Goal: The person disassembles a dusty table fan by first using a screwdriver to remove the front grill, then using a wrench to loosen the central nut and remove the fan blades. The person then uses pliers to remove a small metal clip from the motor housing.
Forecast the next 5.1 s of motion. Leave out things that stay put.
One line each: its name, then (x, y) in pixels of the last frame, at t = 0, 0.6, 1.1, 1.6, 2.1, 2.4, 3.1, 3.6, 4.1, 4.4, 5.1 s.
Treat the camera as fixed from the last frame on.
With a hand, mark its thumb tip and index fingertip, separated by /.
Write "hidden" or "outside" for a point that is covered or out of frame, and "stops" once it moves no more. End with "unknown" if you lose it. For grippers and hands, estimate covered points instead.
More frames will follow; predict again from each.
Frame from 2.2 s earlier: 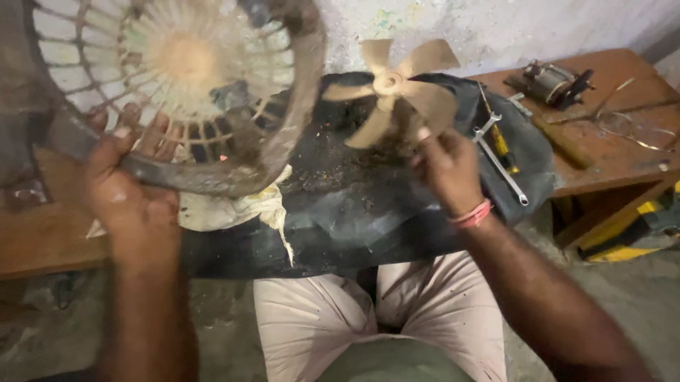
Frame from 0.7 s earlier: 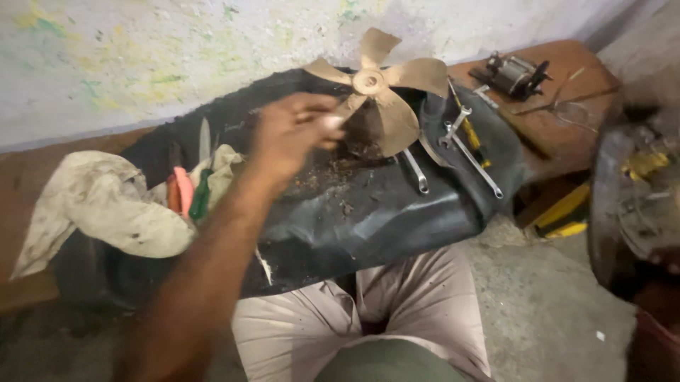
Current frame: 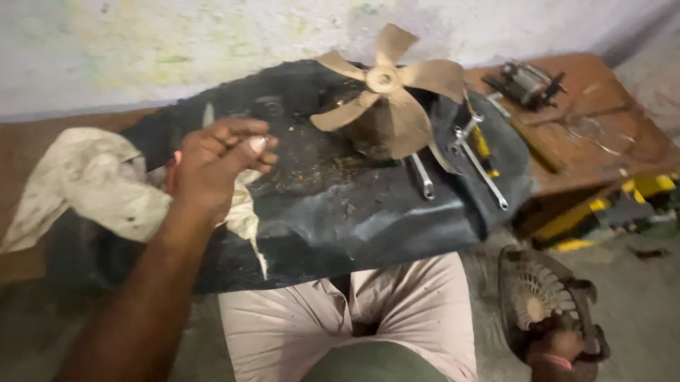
round dusty fan grill: (542, 306) (506, 314) (503, 313) (488, 318) stops
beige five-blade fan propeller: (382, 79) (381, 79) (393, 79) (382, 79) (389, 81) (386, 83) (348, 78) (309, 80) stops
dusty brown fan motor: (377, 127) (377, 127) (377, 127) (377, 127) (375, 130) (374, 134) (337, 133) (329, 129) stops
orange and pink handled pliers: (174, 164) (174, 164) (174, 164) (174, 164) (174, 164) (174, 164) (174, 164) (174, 164) (174, 164) (186, 184) (172, 138)
left hand: (256, 142)/(262, 129) (340, 129)/(332, 97) (388, 109)/(400, 43) (323, 10)/outside (400, 120)/(407, 24) (379, 120)/(404, 41) (350, 105)/(355, 15) (219, 117)/(206, 105) (216, 137)/(190, 112) (199, 140)/(180, 128) (195, 103)/(175, 103)
right hand: (572, 317)/(557, 322) (508, 302)/(496, 313) (539, 288)/(541, 284) (491, 178)/(495, 165) (444, 154)/(449, 146) (442, 156)/(447, 151) (442, 154)/(444, 151) (446, 155)/(449, 150) (445, 157)/(448, 153) stops

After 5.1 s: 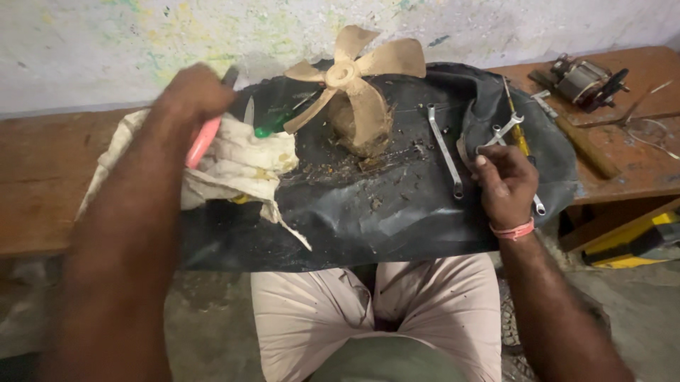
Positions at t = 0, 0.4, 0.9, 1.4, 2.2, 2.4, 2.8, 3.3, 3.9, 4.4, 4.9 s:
orange and pink handled pliers: (210, 125) (211, 111) (254, 100) stops
stained cream cloth rag: (202, 164) (202, 164) (184, 174) (166, 119) (207, 182) (201, 184) (223, 200) (188, 172) (221, 175) (209, 188) (235, 151)
left hand: (236, 96)/(219, 96) (259, 112)/(279, 77) (197, 174)/(191, 164) (91, 92)/(73, 81) (181, 160)/(190, 148) (178, 152)/(189, 144) (233, 182)/(235, 171) (152, 143)/(146, 136) (261, 204)/(265, 172) (213, 166)/(214, 153) (221, 171)/(230, 160)
right hand: (481, 158)/(482, 154) (480, 161)/(481, 155) (483, 162)/(483, 154) (363, 223)/(353, 195) (191, 217)/(174, 166) (202, 220)/(189, 146) (258, 158)/(231, 153) (237, 220)/(215, 188) (261, 146)/(255, 126) (218, 239)/(210, 208) (228, 179)/(231, 150)

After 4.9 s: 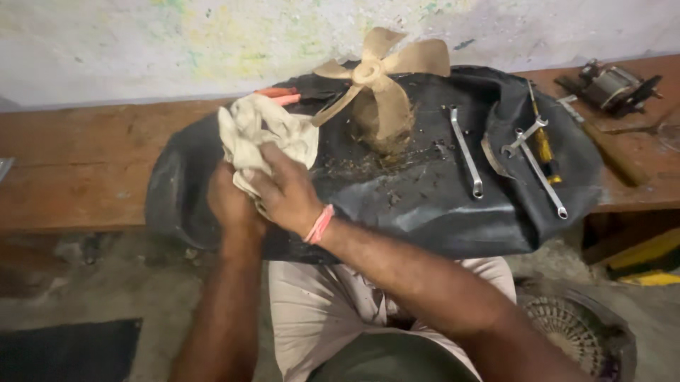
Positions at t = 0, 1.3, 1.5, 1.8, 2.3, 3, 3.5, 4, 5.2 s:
beige five-blade fan propeller: (368, 71) (368, 71) (368, 71) (368, 71) (368, 71) (349, 67) (337, 75) (349, 73) (378, 76)
dusty brown fan motor: (384, 120) (384, 120) (384, 120) (384, 120) (384, 120) (371, 113) (368, 120) (377, 121) (387, 127)
stained cream cloth rag: (266, 138) (283, 158) (260, 141) (258, 151) (214, 128) stops
left hand: (249, 160)/(258, 150) (286, 180)/(285, 155) (214, 154)/(227, 132) (216, 140)/(223, 137) (251, 93)/(204, 42) (360, 73)/(337, 57) (335, 78)/(337, 52) (350, 57)/(313, 56) (378, 66)/(359, 53)
right hand: (256, 167)/(260, 140) (281, 154)/(281, 133) (257, 165)/(258, 120) (246, 214)/(227, 167) (440, 164)/(436, 152) (477, 139)/(482, 133) (474, 140)/(477, 137) stops

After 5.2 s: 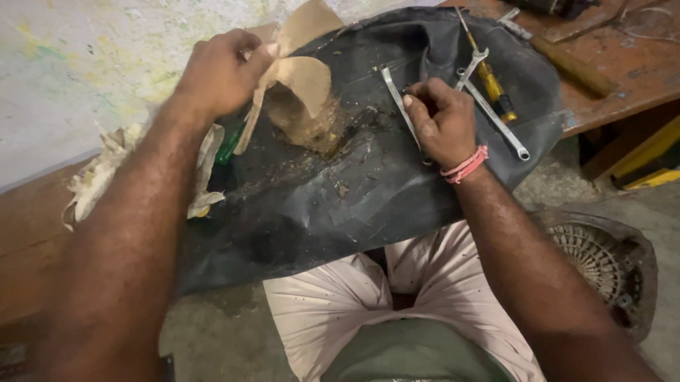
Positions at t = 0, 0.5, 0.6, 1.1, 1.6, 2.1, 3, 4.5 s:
beige five-blade fan propeller: (275, 62) (263, 66) (263, 66) (263, 66) (263, 66) (263, 66) (281, 55) (255, 61)
dusty brown fan motor: (306, 115) (302, 116) (302, 116) (302, 116) (302, 116) (302, 116) (313, 115) (290, 111)
green-handled screwdriver: (231, 142) (234, 136) (233, 136) (212, 141) (123, 134) (398, 174) (351, 140) (294, 101)
left hand: (271, 49)/(251, 39) (234, 156)/(222, 140) (232, 155)/(221, 133) (205, 149)/(193, 143) (138, 156)/(123, 134) (332, 188)/(305, 172) (287, 26)/(266, 4) (247, 34)/(249, 26)
right hand: (409, 98)/(413, 96) (407, 98)/(409, 97) (406, 98)/(409, 97) (404, 100)/(409, 97) (408, 94)/(412, 95) (376, 164)/(374, 162) (364, 166)/(359, 134) (314, 125)/(305, 105)

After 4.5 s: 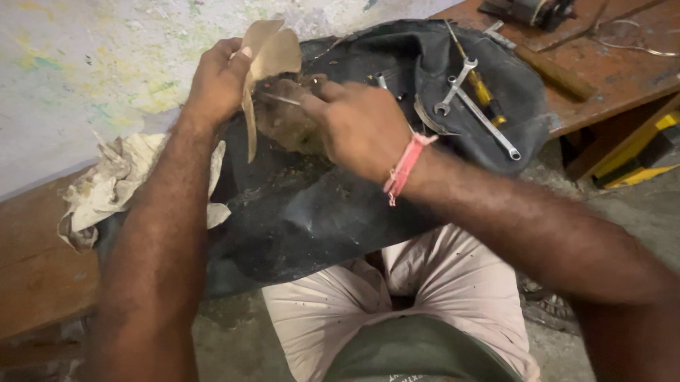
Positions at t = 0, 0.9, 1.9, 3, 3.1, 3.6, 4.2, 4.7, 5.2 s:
beige five-blade fan propeller: (258, 69) (265, 65) (285, 68) (275, 77) (275, 76) (273, 76) stops
dusty brown fan motor: (291, 117) (300, 121) (319, 122) (311, 121) stops
green-handled screwdriver: (303, 105) hidden (339, 90) (346, 84) (348, 88) (345, 90) (390, 102) (413, 119) (414, 131)
orange and pink handled pliers: (193, 127) (193, 127) (193, 127) (193, 127) (193, 127) (193, 127) (193, 127) (208, 120) (200, 109)
left hand: (253, 43)/(254, 36) (264, 37)/(254, 29) (281, 36)/(266, 36) (281, 52)/(259, 33) (282, 52)/(258, 32) (279, 52)/(257, 34) (194, 38)/(176, 33) (219, 120)/(199, 113) (200, 122)/(172, 96)
right hand: (321, 127)/(313, 109) (317, 91)/(325, 74) (361, 101)/(369, 84) (354, 95)/(360, 72) (350, 88)/(356, 66) (358, 91)/(367, 87) (404, 114)/(406, 95) (423, 131)/(422, 124) (425, 135)/(423, 127)

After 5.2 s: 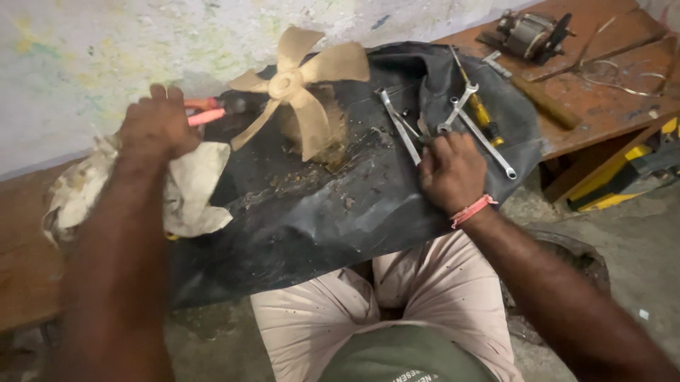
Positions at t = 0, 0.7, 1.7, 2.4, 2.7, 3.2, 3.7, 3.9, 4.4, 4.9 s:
beige five-blade fan propeller: (286, 85) (286, 85) (286, 85) (286, 85) (286, 85) (287, 85) (300, 81) (327, 86) (369, 101) (378, 103)
dusty brown fan motor: (317, 127) (317, 127) (317, 127) (317, 127) (317, 127) (309, 127) (319, 126) (325, 137) (330, 133) (333, 131)
orange and pink handled pliers: (208, 109) (176, 231) (264, 162) (272, 151) (276, 162) (307, 171) (332, 168) (349, 171) (382, 181) (380, 170)
left hand: (203, 122)/(175, 94) (195, 243)/(184, 257) (268, 200)/(253, 169) (276, 185)/(268, 173) (306, 183)/(256, 157) (333, 186)/(327, 167) (341, 179)/(355, 150) (366, 192)/(376, 149) (401, 201)/(397, 191) (402, 204)/(394, 159)
right hand: (427, 151)/(426, 143) (425, 151)/(428, 148) (428, 150)/(437, 152) (430, 152)/(435, 153) (421, 144)/(429, 138) (287, 118)/(290, 65) (304, 108)/(297, 70) (324, 107)/(320, 75) (383, 120)/(352, 84) (397, 125)/(364, 89)

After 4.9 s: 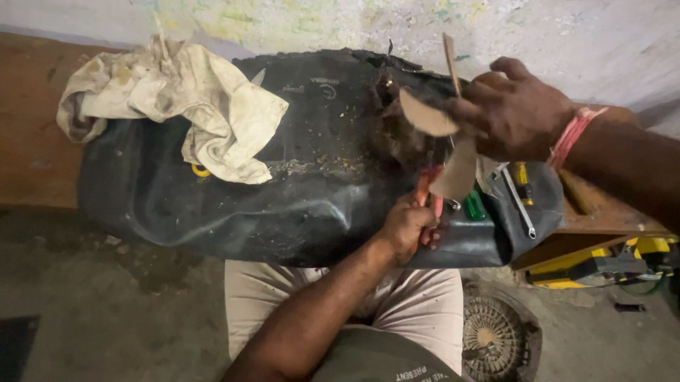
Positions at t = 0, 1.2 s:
beige five-blade fan propeller: (455, 125) (524, 128)
dusty brown fan motor: (402, 133) (387, 108)
orange and pink handled pliers: (430, 186) (388, 149)
left hand: (433, 223)/(440, 180) (391, 170)/(400, 164)
right hand: (464, 152)/(450, 108) (447, 156)/(454, 145)

